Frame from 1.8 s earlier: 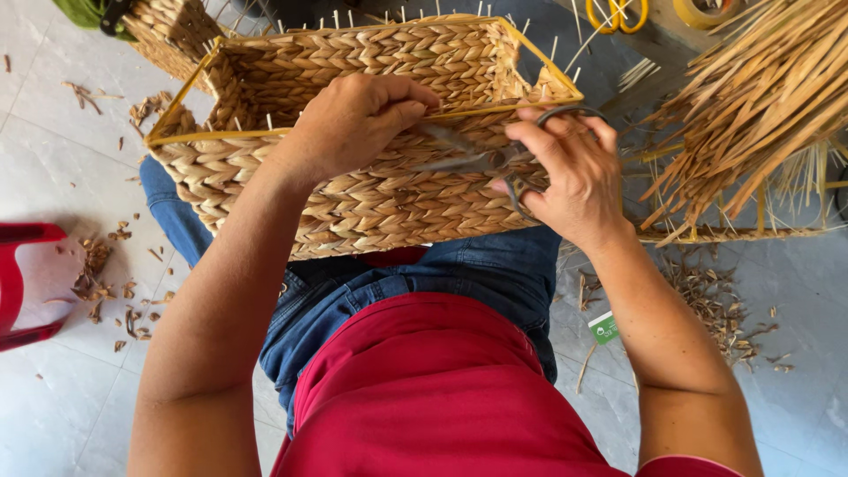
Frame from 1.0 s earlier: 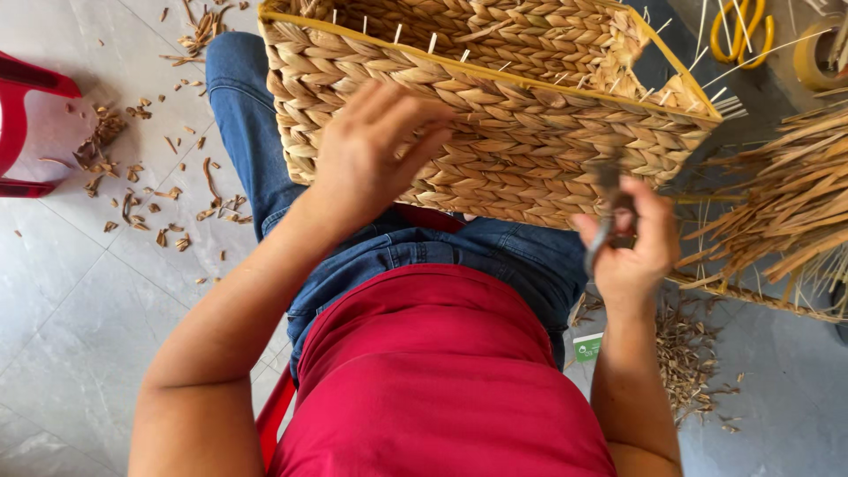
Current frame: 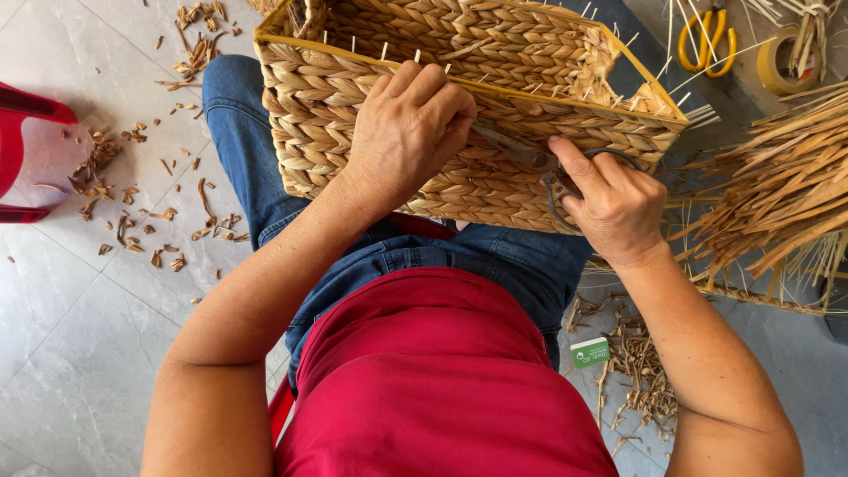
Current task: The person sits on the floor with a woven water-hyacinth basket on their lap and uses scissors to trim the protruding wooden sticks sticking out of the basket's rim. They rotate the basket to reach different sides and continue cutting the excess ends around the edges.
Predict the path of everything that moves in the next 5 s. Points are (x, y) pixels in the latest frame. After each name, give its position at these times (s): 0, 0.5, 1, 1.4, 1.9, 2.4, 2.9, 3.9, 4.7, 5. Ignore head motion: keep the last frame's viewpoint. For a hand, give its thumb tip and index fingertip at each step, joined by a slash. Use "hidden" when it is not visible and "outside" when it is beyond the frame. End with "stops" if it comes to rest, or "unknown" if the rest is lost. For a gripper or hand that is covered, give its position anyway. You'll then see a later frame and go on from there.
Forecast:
large metal scissors: (543, 159) (578, 171) (561, 166) (569, 172) (549, 159) (566, 155) (594, 198) (583, 196) (575, 197) (572, 200)
left hand: (465, 116)/(462, 109) (465, 140)/(471, 125) (484, 133)/(480, 129) (473, 185)/(473, 170) (456, 124)/(456, 117) (413, 75)/(405, 77) (437, 254)/(447, 243) (401, 196)/(359, 140) (453, 150)/(447, 142) (452, 151)/(447, 140)
right hand: (570, 186)/(553, 137) (568, 199)/(599, 151) (591, 193)/(580, 147) (560, 200)/(584, 151) (571, 183)/(564, 138) (554, 181)/(575, 135) (564, 227)/(600, 180) (551, 218)/(591, 186) (546, 220)/(586, 187) (542, 220)/(583, 188)

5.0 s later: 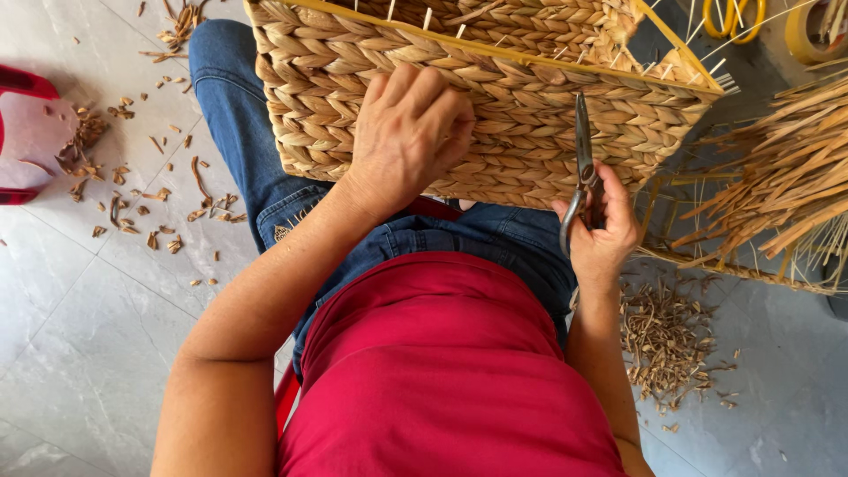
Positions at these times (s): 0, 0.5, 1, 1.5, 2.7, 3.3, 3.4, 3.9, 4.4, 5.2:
woven water-hyacinth basket: (477, 90) (477, 85) (475, 85) (504, 89) outside (590, 105) (575, 103) (505, 109) (502, 122) (507, 122)
large metal scissors: (586, 176) (530, 162) (502, 157) (691, 181) (676, 159) hidden hidden hidden (765, 170) (609, 192)
left hand: (463, 123)/(459, 112) (441, 114)/(430, 107) (445, 83)/(438, 83) (490, 48)/(498, 12) (766, 36)/outside outside outside (382, 47)/(414, 57) (386, 10)/(410, 1) (502, 102)/(494, 73)
right hand: (554, 198)/(599, 164) (542, 198)/(545, 140) (536, 199)/(517, 140) (662, 187)/(678, 170) (658, 166)/(658, 146) (655, 201)/(648, 183) (645, 195)/(637, 176) (629, 173)/(622, 151) (695, 203)/(751, 162) (604, 261)/(628, 167)

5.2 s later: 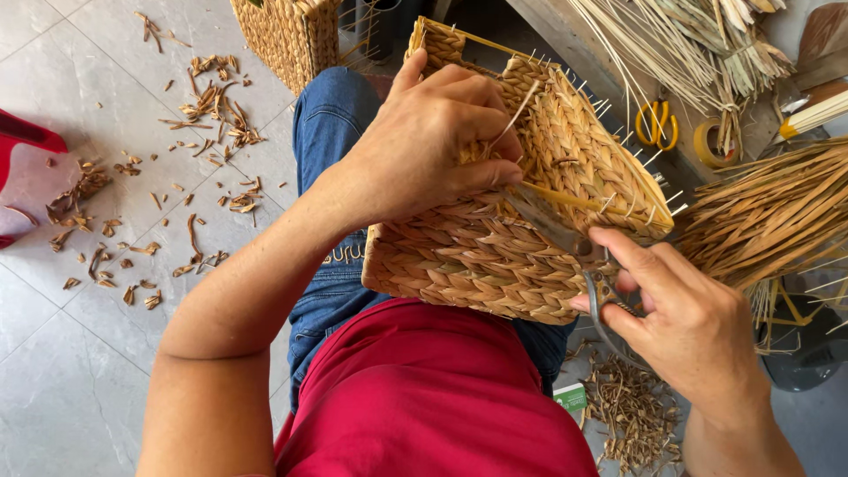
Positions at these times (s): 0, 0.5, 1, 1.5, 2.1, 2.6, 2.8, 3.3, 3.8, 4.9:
woven water-hyacinth basket: (510, 192) (517, 192) (513, 193) (513, 193) (506, 187) (505, 188) (505, 188) (510, 178) (509, 178) (537, 196)
large metal scissors: (583, 246) (569, 253) (566, 253) (596, 238) (542, 194) (550, 192) (570, 215) (436, 265) (423, 258) (614, 301)
left hand: (509, 178)/(503, 159) (508, 191)/(506, 177) (510, 153)/(500, 149) (405, 37)/(389, 8) (492, 154)/(483, 138) (453, 99)/(450, 89) (366, 85)/(351, 4) (442, 181)/(437, 166) (440, 184)/(426, 175) (468, 174)/(472, 136)
right hand: (582, 302)/(596, 228) (562, 304)/(578, 233) (565, 288)/(577, 234) (585, 296)/(612, 223) (538, 264)/(549, 178) (548, 250)/(563, 185) (530, 250)/(561, 188) (478, 280)/(450, 232) (464, 258)/(441, 225) (589, 330)/(633, 291)

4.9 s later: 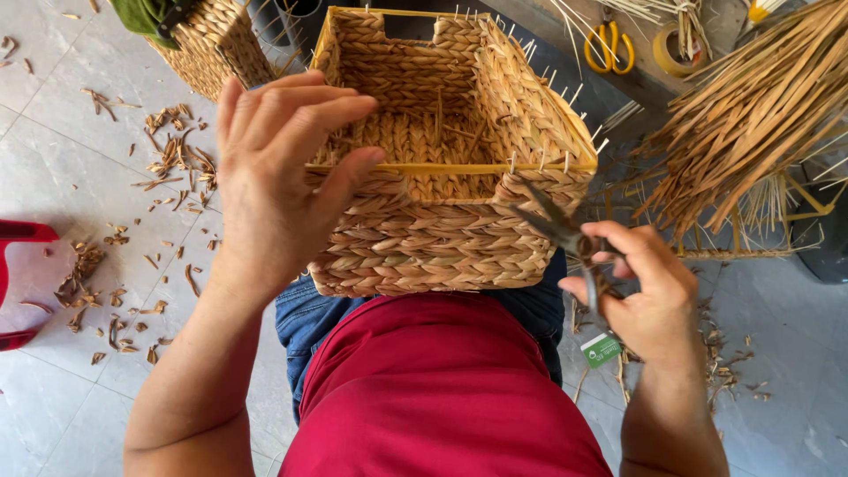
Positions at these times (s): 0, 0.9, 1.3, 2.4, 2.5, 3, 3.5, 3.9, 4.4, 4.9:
large metal scissors: (579, 242) (583, 221) (584, 211) (572, 206) (576, 219) (654, 193) (612, 173) (627, 180) (567, 215) (484, 222)
left hand: (368, 157)/(353, 117) (500, 188)/(504, 173) (498, 176)/(501, 168) (512, 171)/(523, 165) (492, 136)/(496, 127) (490, 251)/(533, 208) (492, 245)/(532, 196) (491, 244)/(532, 199) (406, 285)/(427, 263) (330, 210)/(311, 186)
right hand: (564, 278)/(593, 228) (624, 253)/(602, 203) (611, 216)/(595, 186) (614, 221)/(595, 193) (608, 225)/(591, 196) (647, 254)/(650, 175) (627, 238)/(615, 170) (639, 230)/(632, 174) (562, 265)/(577, 194) (495, 256)/(487, 198)

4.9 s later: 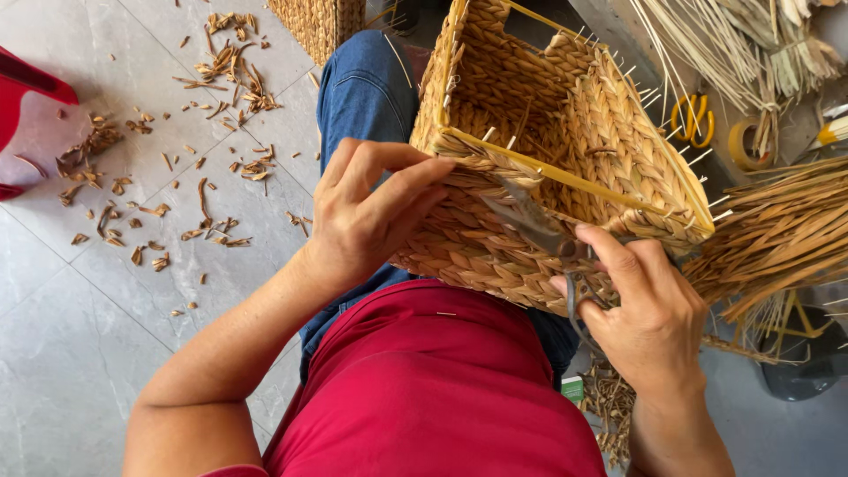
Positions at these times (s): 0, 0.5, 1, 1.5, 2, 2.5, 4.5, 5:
woven water-hyacinth basket: (543, 166) (552, 169) (538, 165) (537, 163) (537, 168) (536, 173) (538, 156) (535, 119)
large metal scissors: (566, 249) (570, 241) (564, 245) (582, 236) (544, 209) (530, 206) (722, 201) (724, 152)
left hand: (436, 186)/(441, 159) (473, 198)/(475, 194) (399, 127)/(398, 130) (442, 172)/(448, 149) (432, 166)/(434, 160) (434, 161)/(438, 156) unknown
right hand: (560, 284)/(585, 228) (600, 271)/(588, 222) (567, 263)/(578, 226) (580, 267)/(602, 214) (580, 251)/(560, 189) (571, 250)/(543, 180) (669, 198)/(729, 185) (686, 145)/(748, 125)

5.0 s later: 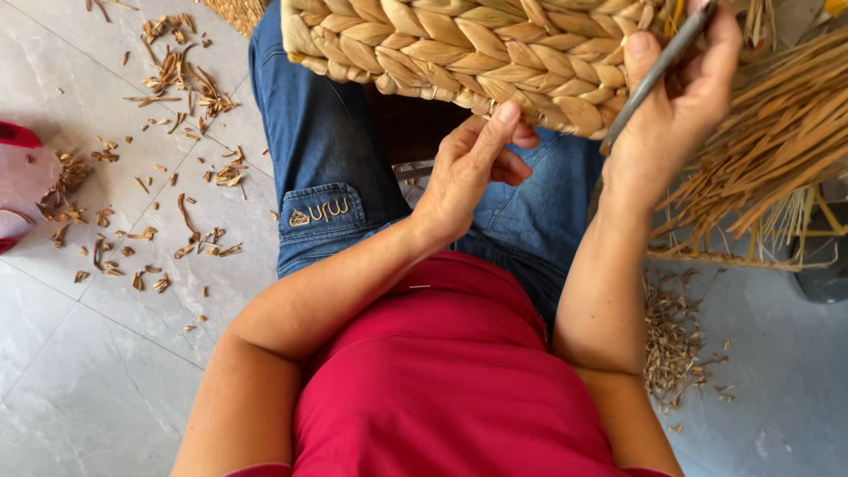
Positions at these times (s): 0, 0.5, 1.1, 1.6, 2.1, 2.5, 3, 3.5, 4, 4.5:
woven water-hyacinth basket: (484, 53) (507, 36) outside outside outside outside (514, 0) outside outside (477, 75)
large metal scissors: (682, 40) (694, 17) outside outside (690, 94) (630, 76) (623, 87) (595, 87) (560, 168) (635, 194)
left hand: (510, 122)/(528, 136) (472, 105)/(482, 108) (364, 14)/outside (537, 13)/(529, 38) (521, 36)/(524, 40) (517, 36)/(516, 44) (507, 51)/(503, 55) (490, 64)/(485, 66) outside (342, 88)/(277, 25)
right hand: (638, 41)/outside outside outside outside (687, 144)/(663, 72) (647, 126)/(622, 83) (646, 124)/(618, 85) (608, 128)/(587, 91) (575, 202)/(561, 167) (618, 217)/(620, 190)

